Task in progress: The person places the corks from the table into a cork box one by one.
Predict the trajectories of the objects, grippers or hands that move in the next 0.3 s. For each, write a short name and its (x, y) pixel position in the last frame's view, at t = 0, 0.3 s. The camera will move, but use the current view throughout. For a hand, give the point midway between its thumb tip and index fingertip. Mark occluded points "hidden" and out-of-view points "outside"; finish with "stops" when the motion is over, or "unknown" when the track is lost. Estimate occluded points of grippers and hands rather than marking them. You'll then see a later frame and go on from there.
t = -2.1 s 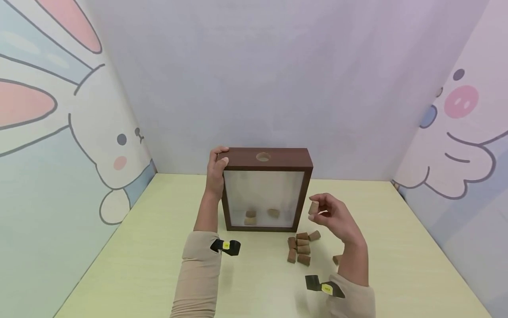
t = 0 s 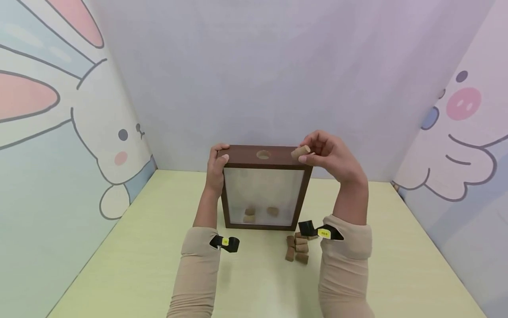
brown cork: (300, 152) (296, 139)
right hand: (304, 155) (298, 141)

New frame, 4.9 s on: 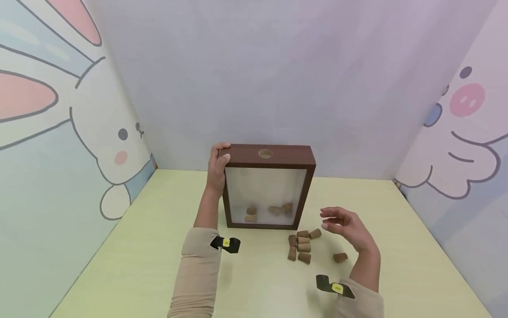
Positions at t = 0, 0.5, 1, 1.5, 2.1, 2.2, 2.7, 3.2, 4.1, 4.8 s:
brown cork: (315, 234) (315, 234) (315, 234) (315, 233) (317, 227) (318, 222) (319, 203) (322, 192) (322, 162) (301, 141)
right hand: (325, 222) (324, 227) (320, 232) (320, 236) (322, 227) (322, 222) (323, 202) (329, 192) (330, 159) (307, 136)

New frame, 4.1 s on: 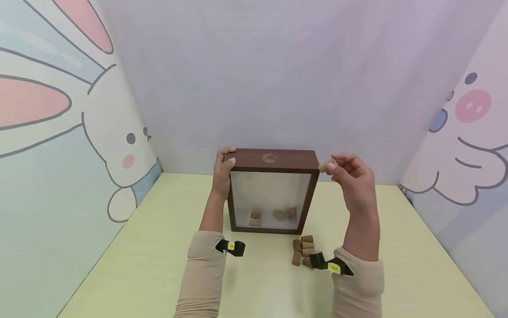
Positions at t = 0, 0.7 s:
brown cork: (326, 166) (306, 145)
right hand: (334, 163) (311, 140)

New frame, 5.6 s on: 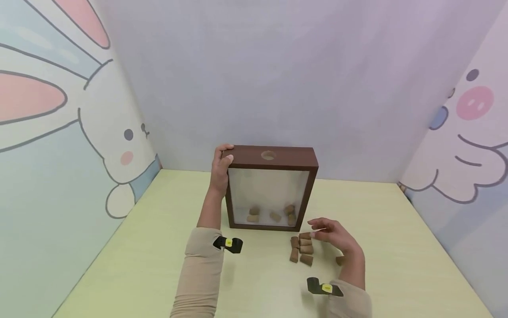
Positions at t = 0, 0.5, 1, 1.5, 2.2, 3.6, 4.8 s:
brown cork: (305, 235) (305, 235) (308, 237) (308, 234) (308, 226) (320, 188) (306, 145)
right hand: (313, 233) (310, 237) (314, 235) (312, 238) (312, 229) (325, 186) (312, 143)

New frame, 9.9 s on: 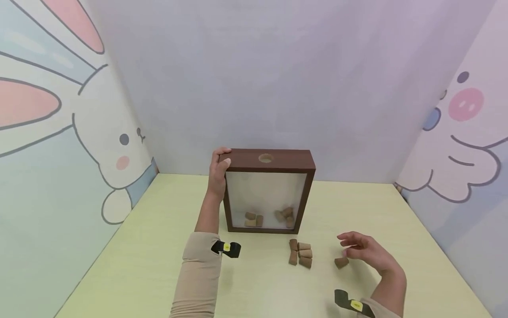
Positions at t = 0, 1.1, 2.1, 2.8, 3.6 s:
brown cork: (341, 262) (341, 261) (329, 226) (333, 197) (327, 168)
right hand: (345, 248) (345, 268) (332, 230) (337, 201) (332, 166)

